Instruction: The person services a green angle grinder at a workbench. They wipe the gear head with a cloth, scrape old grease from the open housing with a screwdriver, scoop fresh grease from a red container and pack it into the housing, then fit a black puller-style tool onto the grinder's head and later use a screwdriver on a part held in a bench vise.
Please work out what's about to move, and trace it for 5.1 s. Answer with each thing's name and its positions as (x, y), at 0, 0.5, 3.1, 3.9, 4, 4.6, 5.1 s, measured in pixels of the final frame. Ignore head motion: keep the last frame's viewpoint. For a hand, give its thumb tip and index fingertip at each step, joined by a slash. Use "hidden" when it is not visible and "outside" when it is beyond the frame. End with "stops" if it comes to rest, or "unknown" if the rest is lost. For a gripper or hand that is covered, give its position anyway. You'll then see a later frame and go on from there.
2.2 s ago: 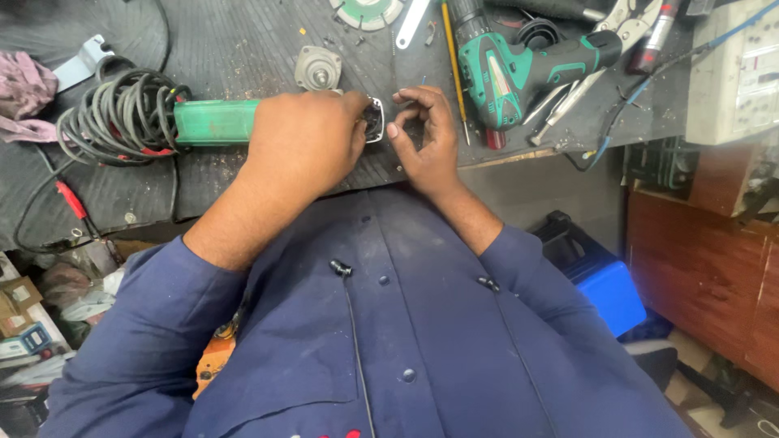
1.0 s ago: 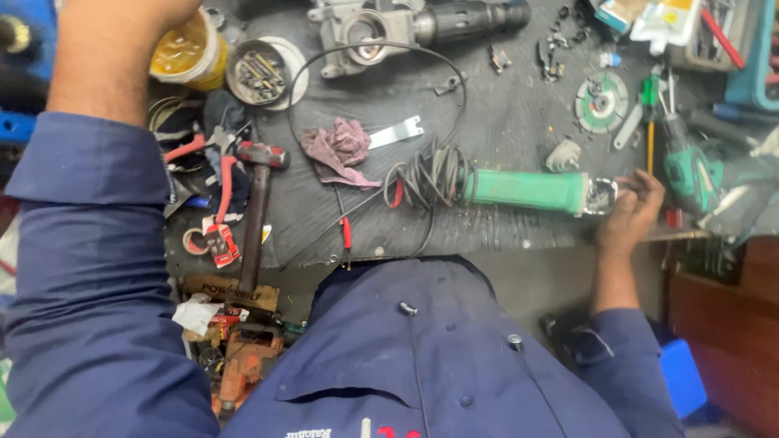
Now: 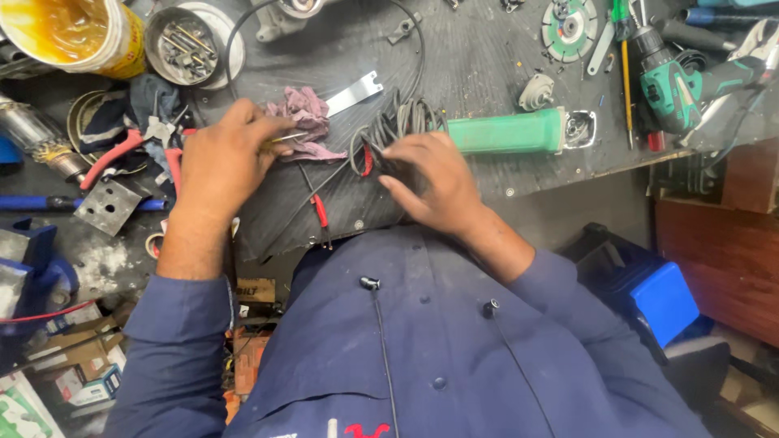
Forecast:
stained pink rag: (304, 119) (345, 176) (478, 72) (402, 125) (395, 130) (330, 176) (391, 163)
small yellow screwdriver: (278, 140) (295, 196) hidden hidden hidden (294, 217) (331, 179)
left hand: (287, 149)/(284, 129) (337, 214)/(321, 196) (330, 72)/(325, 89) (171, 192)/(177, 191) (171, 198)/(177, 196) (345, 193)/(333, 181) (385, 179)/(375, 164)
right hand: (388, 180)/(393, 152) (355, 209)/(361, 182) (732, 95)/(743, 100) unknown

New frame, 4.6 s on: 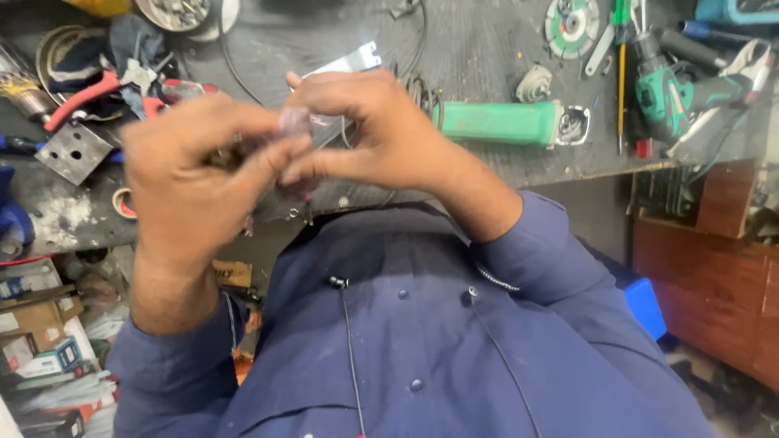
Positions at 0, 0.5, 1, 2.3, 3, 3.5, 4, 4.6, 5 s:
green angle grinder: (509, 123) (509, 123) (509, 123) (509, 123) (533, 122) (534, 121) stops
stained pink rag: (296, 140) (362, 130) (390, 117) (555, 185) (600, 140) (620, 122) (608, 122) (616, 121) (702, 109)
small yellow screwdriver: (231, 156) (281, 123) (354, 108) (529, 169) (545, 100) (542, 98) (558, 98) (554, 100) (552, 102)
left hand: (293, 136)/(280, 121) (342, 130)/(333, 114) (381, 120)/(360, 112) (548, 184)/(542, 173) (562, 95)/(558, 91) (561, 91)/(554, 90) (573, 90)/(568, 89) (568, 93)/(561, 93) (567, 96)/(559, 96)
right hand: (299, 166)/(282, 117) (388, 125)/(371, 92) (386, 92)/(409, 93) (565, 202)/(567, 190) (599, 121)/(597, 108) (621, 102)/(618, 95) (573, 153)/(584, 134) (588, 160)/(585, 145) (703, 122)/(698, 107)

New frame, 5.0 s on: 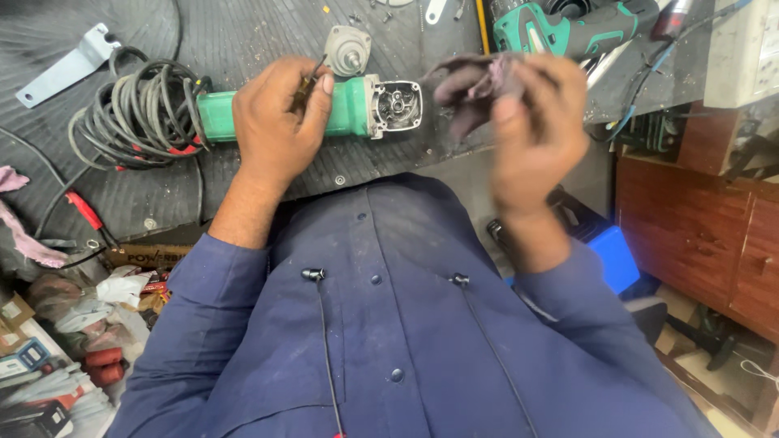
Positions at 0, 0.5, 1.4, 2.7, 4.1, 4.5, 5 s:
green angle grinder: (331, 109) (333, 111) (298, 115) stops
stained pink rag: (477, 88) (427, 76) (437, 76) (399, 61) (402, 95) (388, 115) (404, 116)
small yellow screwdriver: (307, 88) (307, 90) (337, 81) (337, 88) (344, 95) (345, 102) (346, 103)
left hand: (326, 77)/(317, 77) (326, 76)/(317, 75) (356, 99)/(340, 71) (349, 98)/(338, 86) (364, 128)/(339, 92) (368, 149)/(341, 95) (370, 149)/(341, 98)
right hand: (482, 106)/(471, 85) (392, 170)/(400, 127) (361, 183)/(388, 124) (405, 100)/(404, 84) (398, 171)/(412, 108) (401, 143)/(394, 117) (403, 134)/(404, 127)

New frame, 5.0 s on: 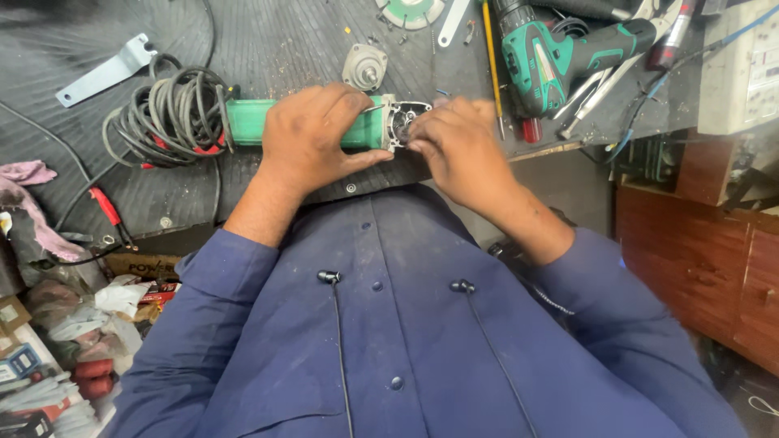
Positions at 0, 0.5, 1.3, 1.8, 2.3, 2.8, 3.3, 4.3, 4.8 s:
stained pink rag: (420, 125) (415, 124) (403, 96) (406, 105) (408, 121) (409, 126) (434, 86) (256, 32) (256, 32)
small yellow screwdriver: (368, 109) (368, 109) (365, 109) (363, 112) (365, 114) (364, 114) (365, 111) (223, 56) (223, 56)
left hand: (387, 154)/(364, 104) (386, 152)/(365, 105) (390, 154)/(366, 105) (388, 155)/(365, 108) (387, 153)/(364, 107) (391, 154)/(365, 105) (386, 159)/(363, 110) outside unknown
right hand: (418, 141)/(419, 135) (390, 160)/(409, 116) (411, 124)/(415, 99) (399, 92)/(411, 88) (413, 118)/(428, 97) (407, 151)/(401, 138) (429, 110)/(426, 101) (327, 3)/outside (272, 49)/outside

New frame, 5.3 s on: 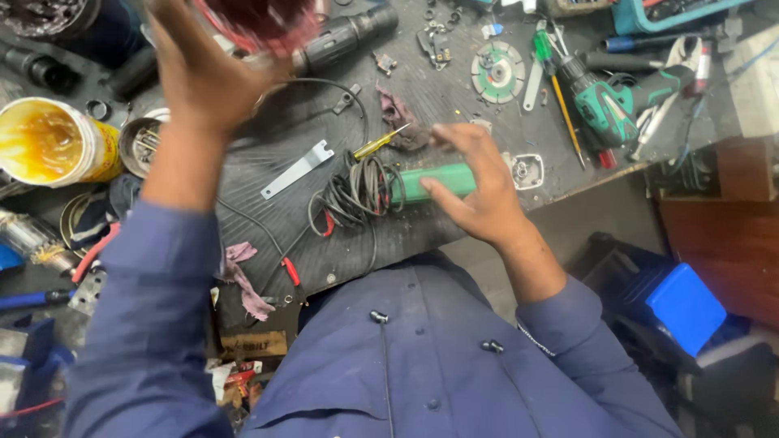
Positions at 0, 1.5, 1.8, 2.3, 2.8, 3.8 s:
red grease container: hidden (650, 177) (653, 162) (654, 161) (643, 157) (659, 173)
right hand: (423, 186)/(437, 123) (606, 180)/(710, 165) (599, 185)/(714, 144) (603, 200)/(699, 133) (600, 192)/(681, 133) (612, 203)/(704, 153)

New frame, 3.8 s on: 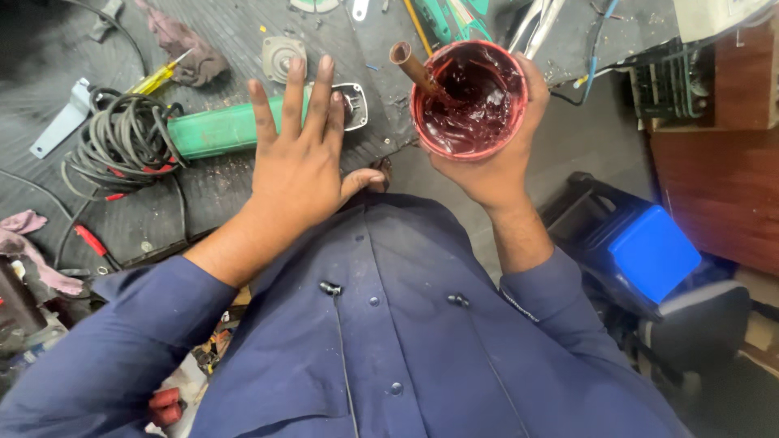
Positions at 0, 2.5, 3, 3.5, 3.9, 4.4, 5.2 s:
stained pink rag: (185, 51) (196, 47) (182, 50) (83, 155) (80, 197) (3, 175) (3, 175)
left hand: (382, 178)/(326, 95) outside outside outside outside outside outside
right hand: (424, 146)/(519, 66) (166, 80)/(162, 45) (92, 62)/outside outside (10, 215)/outside outside outside

